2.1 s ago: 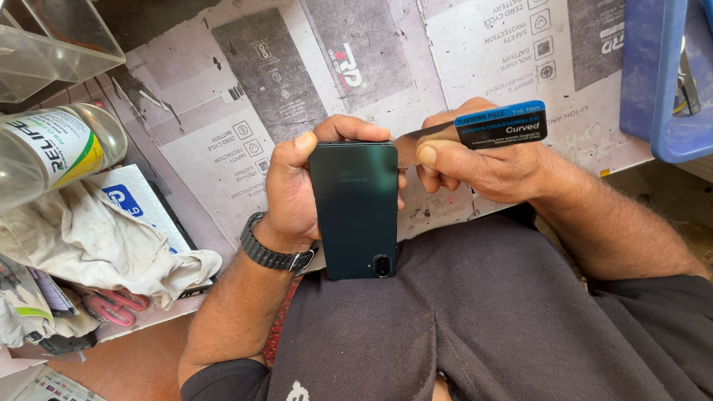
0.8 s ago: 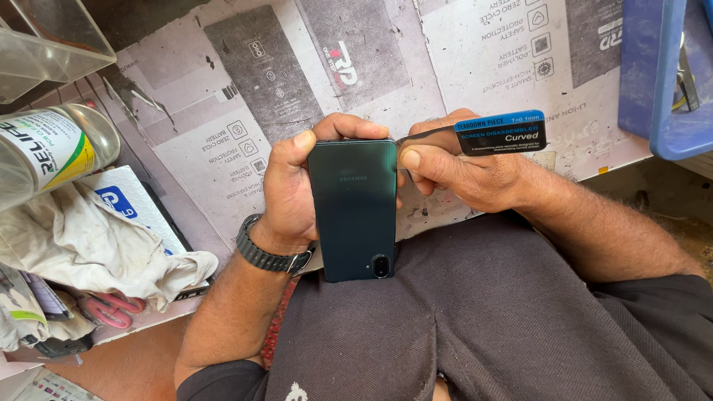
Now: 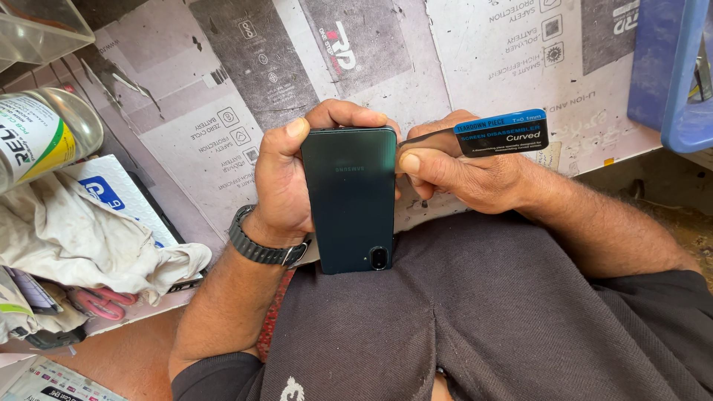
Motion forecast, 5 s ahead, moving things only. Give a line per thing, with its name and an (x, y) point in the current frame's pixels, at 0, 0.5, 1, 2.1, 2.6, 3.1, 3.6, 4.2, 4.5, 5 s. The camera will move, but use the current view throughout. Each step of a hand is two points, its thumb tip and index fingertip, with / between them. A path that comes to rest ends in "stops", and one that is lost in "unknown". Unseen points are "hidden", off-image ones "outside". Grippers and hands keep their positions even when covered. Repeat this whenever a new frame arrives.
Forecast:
dark green Samsung smartphone: (352, 200) (351, 200) (350, 200) (368, 188) (364, 184) (375, 175) (385, 170) stops
metal pry tool with blue and black handle: (470, 137) (469, 144) (467, 145) (468, 154) (467, 158) (474, 159) (489, 169) (474, 165) (482, 158) (469, 159)
left hand: (299, 119)/(371, 129) (299, 118)/(370, 129) (297, 118)/(367, 129) (379, 159)/(359, 117) (378, 171)/(366, 124) (354, 164)/(369, 127) (358, 157)/(369, 130) (361, 157)/(372, 130) (360, 159)/(370, 134) (378, 145)/(369, 131)
right hand: (408, 159)/(411, 190) (407, 166)/(422, 198) (407, 165)/(417, 196) (407, 170)/(403, 184) (405, 168)/(402, 183) (411, 167)/(405, 175) (428, 162)/(423, 160) (421, 170)/(415, 171) (426, 162)/(414, 164) (416, 173)/(426, 187)

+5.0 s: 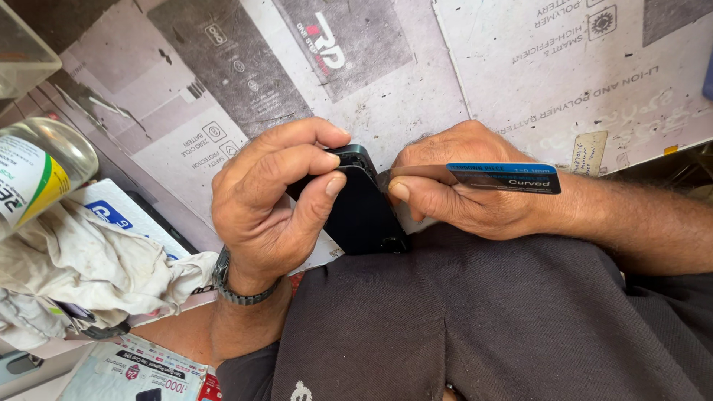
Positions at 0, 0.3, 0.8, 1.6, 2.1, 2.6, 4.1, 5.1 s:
dark green Samsung smartphone: (353, 204) (347, 211) (341, 217) (341, 213) (342, 209) (341, 211) (323, 243) (314, 245)
metal pry tool with blue and black handle: (466, 176) (449, 188) (432, 204) (424, 221) (425, 223) (427, 228) outside outside
left hand: (346, 172)/(330, 160) (348, 172)/(328, 164) (344, 175)/(326, 166) (343, 168)/(324, 160) (345, 163)/(325, 158) (347, 165)/(327, 160) (296, 192)/(291, 185) (281, 194)/(273, 194)
right hand: (397, 199)/(415, 209) (394, 203)/(400, 195) (392, 212)/(413, 218) (394, 226)/(416, 230) (394, 228)/(417, 231) (398, 228)/(420, 229) (449, 163)/(508, 149) (428, 171)/(455, 178)

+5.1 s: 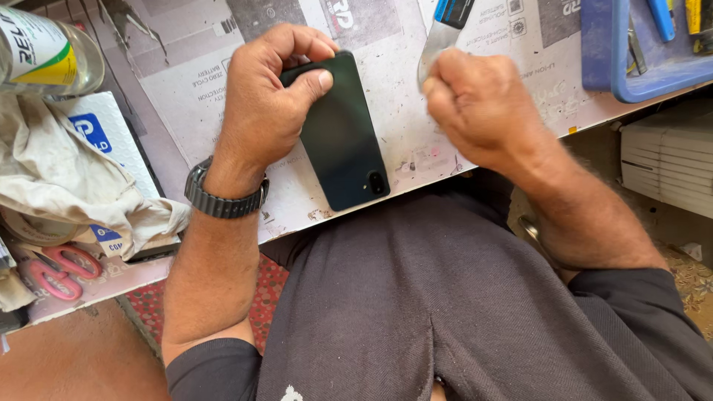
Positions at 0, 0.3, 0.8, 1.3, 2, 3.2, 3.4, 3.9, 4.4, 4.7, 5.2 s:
dark green Samsung smartphone: (338, 131) (337, 94) (387, 55) (398, 47) (397, 45) (381, 76) (379, 76) (375, 77) (373, 89) (374, 90) (377, 83)
metal pry tool with blue and black handle: (448, 25) (448, 25) (448, 25) (448, 25) (448, 25) (448, 25) (448, 25) (452, 10) (473, 22) (524, 53) (548, 84)
left hand: (326, 77)/(328, 62) (295, 45)/(287, 25) (283, 42)/(287, 44) (372, 116)/(319, 71) (376, 120)/(346, 67) (364, 125)/(364, 61) (370, 124)/(359, 67) (372, 123)/(346, 65) (370, 132)/(353, 63) (363, 135)/(362, 61) (385, 124)/(366, 48)
right hand: (421, 83)/(436, 97) (388, 146)/(402, 87) (475, 21)/outside outside (467, 3)/outside (405, 92)/outside (404, 97)/outside (475, 16)/outside (482, 31)/(477, 0) (515, 64)/(506, 38) (481, 142)/(506, 78)

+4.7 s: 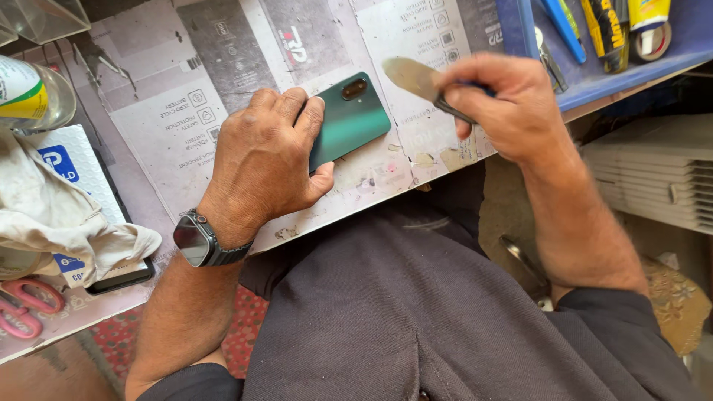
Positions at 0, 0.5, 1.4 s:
metal pry tool with blue and black handle: (437, 89) (450, 112) (430, 115)
left hand: (323, 167)/(315, 105) (344, 157)/(318, 94) (340, 150)/(322, 101)
right hand: (445, 99)/(435, 79) (428, 166)/(440, 111) (448, 113)/(438, 95)

